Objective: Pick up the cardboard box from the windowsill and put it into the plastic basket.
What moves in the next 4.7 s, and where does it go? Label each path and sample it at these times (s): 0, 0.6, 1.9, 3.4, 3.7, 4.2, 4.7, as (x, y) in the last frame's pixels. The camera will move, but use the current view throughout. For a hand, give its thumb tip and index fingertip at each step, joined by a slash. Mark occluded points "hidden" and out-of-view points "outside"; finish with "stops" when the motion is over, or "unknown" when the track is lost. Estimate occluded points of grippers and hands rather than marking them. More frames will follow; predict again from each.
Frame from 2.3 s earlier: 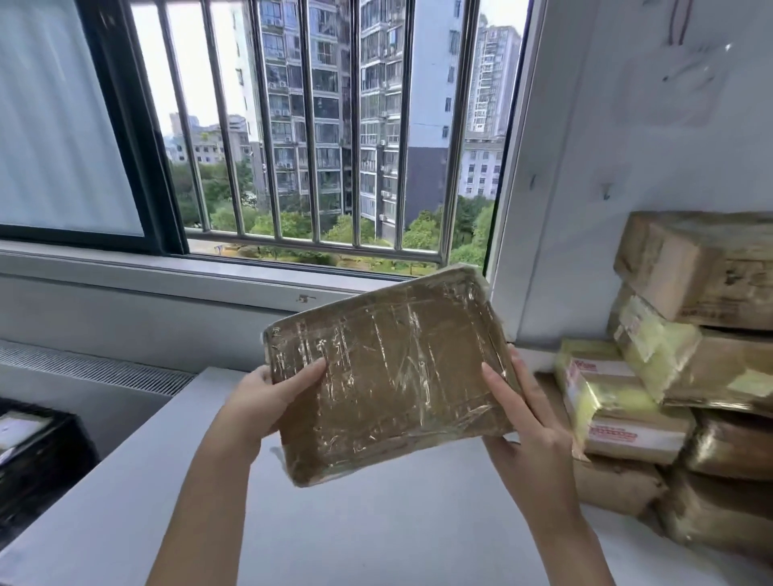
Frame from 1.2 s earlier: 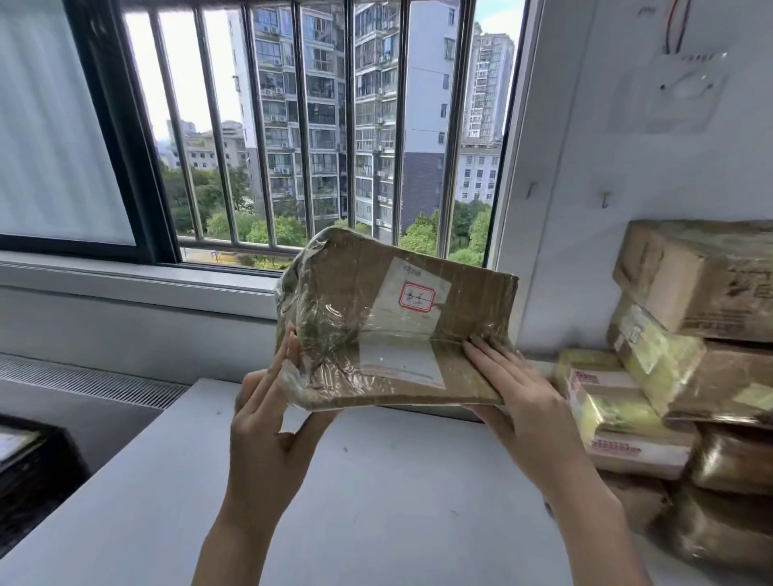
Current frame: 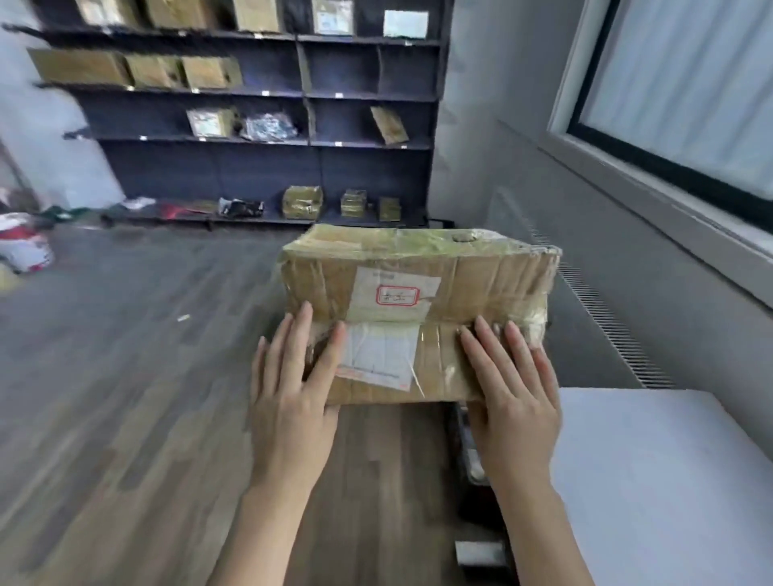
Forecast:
flat taped cardboard box with white label: (417, 317) (277, 216) (321, 298) (323, 324) stops
left hand: (321, 401)/(339, 324) (223, 277)/(228, 224) (303, 299)/(304, 290) (309, 336)/(308, 322) (320, 335)/(311, 317) (318, 337)/(311, 321) (314, 335)/(312, 325)
right hand: (489, 375)/(475, 326) (333, 263)/(311, 224) (337, 314)/(332, 302) (323, 326)/(329, 322) (325, 310)/(335, 310) (329, 320)/(336, 314) (325, 317)/(333, 324)

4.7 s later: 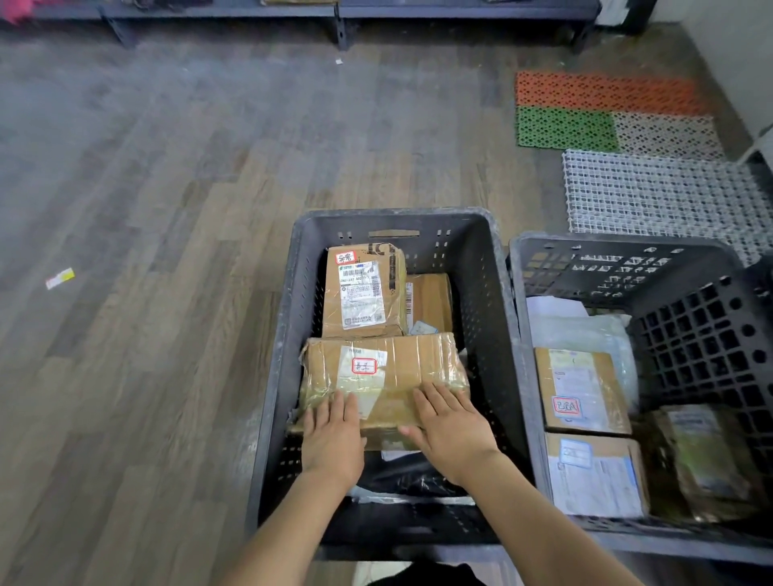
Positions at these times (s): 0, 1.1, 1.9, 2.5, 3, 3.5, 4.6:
flat taped cardboard box with white label: (382, 387) (388, 437) stops

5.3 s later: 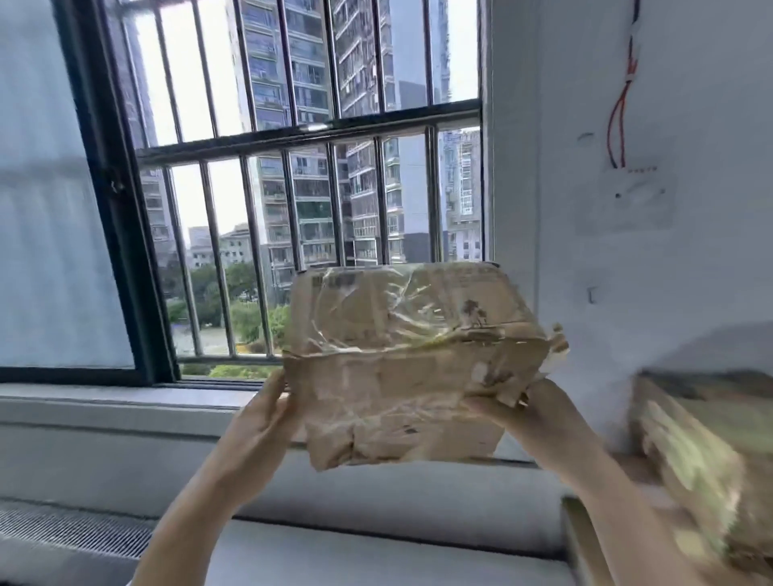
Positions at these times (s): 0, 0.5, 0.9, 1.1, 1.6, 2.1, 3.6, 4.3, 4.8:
square cardboard box with Chinese print and yellowish label: (417, 362) (390, 414) (409, 372) (414, 366) (394, 373) (67, 512) outside outside outside
left hand: (305, 394)/(327, 357) (329, 473)/(323, 440) (362, 482)/(333, 451) (360, 484)/(336, 447) (344, 484)/(240, 409) outside unknown
right hand: (463, 398)/(465, 398) (466, 490)/(454, 414) (467, 474)/(478, 410) (481, 473)/(480, 414) (453, 471)/(464, 405) outside/(198, 489) outside outside outside

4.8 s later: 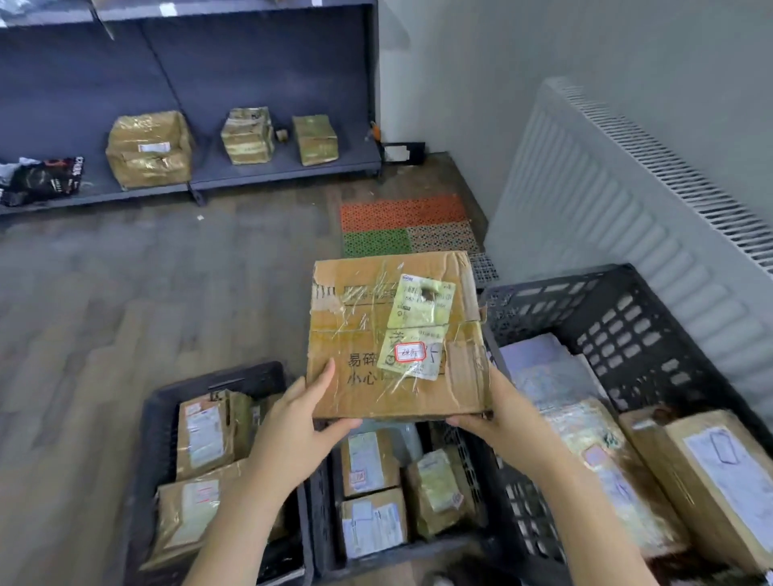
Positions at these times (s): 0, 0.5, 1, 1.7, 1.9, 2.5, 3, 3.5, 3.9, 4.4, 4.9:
square cardboard box with Chinese print and yellowish label: (396, 336) (379, 429) (375, 467) (371, 484) (372, 482) (368, 485) (368, 493) stops
left hand: (362, 414)/(332, 347) (357, 467)/(343, 438) (353, 488)/(319, 447) (361, 513)/(346, 446) (365, 519)/(350, 450) (358, 534)/(355, 463) (359, 559)/(356, 485) (353, 556)/(353, 483) (289, 500)/(297, 409) unknown
right hand: (446, 415)/(458, 347) (414, 478)/(414, 429) (404, 482)/(406, 473) (394, 488)/(401, 432) (388, 489)/(386, 442) (400, 523)/(389, 462) (402, 543)/(398, 473) (417, 531)/(407, 474) (458, 514)/(466, 431) unknown

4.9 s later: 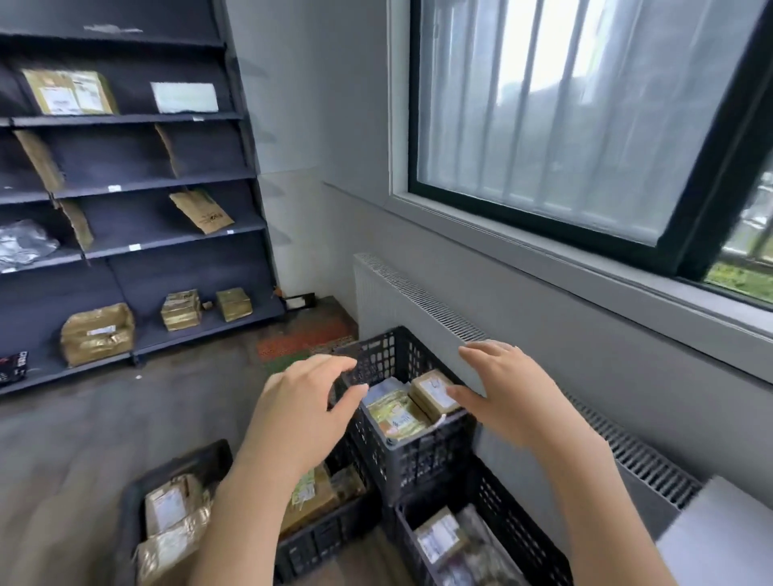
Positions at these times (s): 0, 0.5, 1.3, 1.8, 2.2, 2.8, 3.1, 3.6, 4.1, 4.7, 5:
left hand: (367, 374)/(360, 346) (508, 545)/(488, 477) unknown
right hand: (440, 377)/(450, 334) outside unknown

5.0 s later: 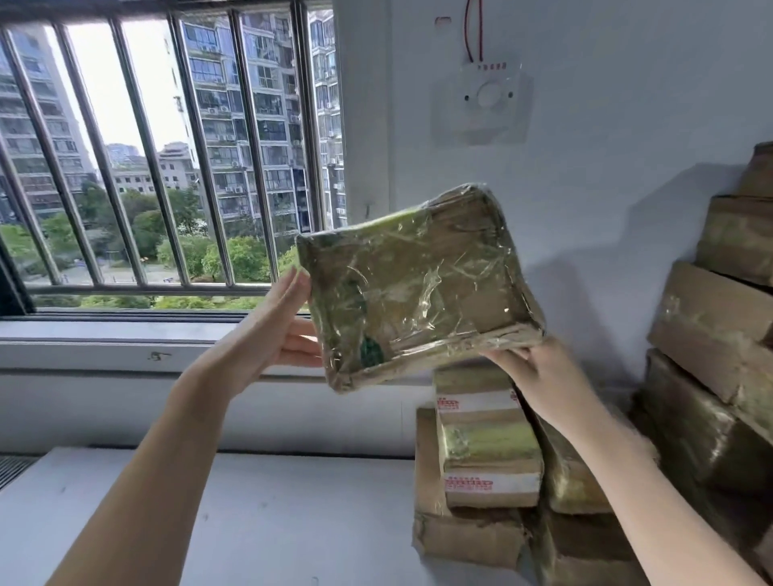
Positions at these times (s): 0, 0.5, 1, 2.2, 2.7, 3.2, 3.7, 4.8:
cardboard box wrapped in yellow tape: (417, 288) (404, 309) (426, 249) (394, 311) (407, 283) (370, 335) (366, 313) (355, 302)
left hand: (305, 282)/(327, 275) (358, 348)/(334, 284) (361, 356)/(323, 276) (360, 304)/(359, 321) (352, 373)/(327, 337) (279, 367)/(332, 343) (338, 411)/(343, 390) (306, 438)/(308, 400)
right hand: (480, 349)/(477, 353) (451, 407)/(452, 302) (480, 363)/(478, 346) (415, 397)/(382, 375) (413, 386)/(413, 372) (443, 388)/(440, 320) (432, 456)/(429, 342) (381, 437)/(387, 370)

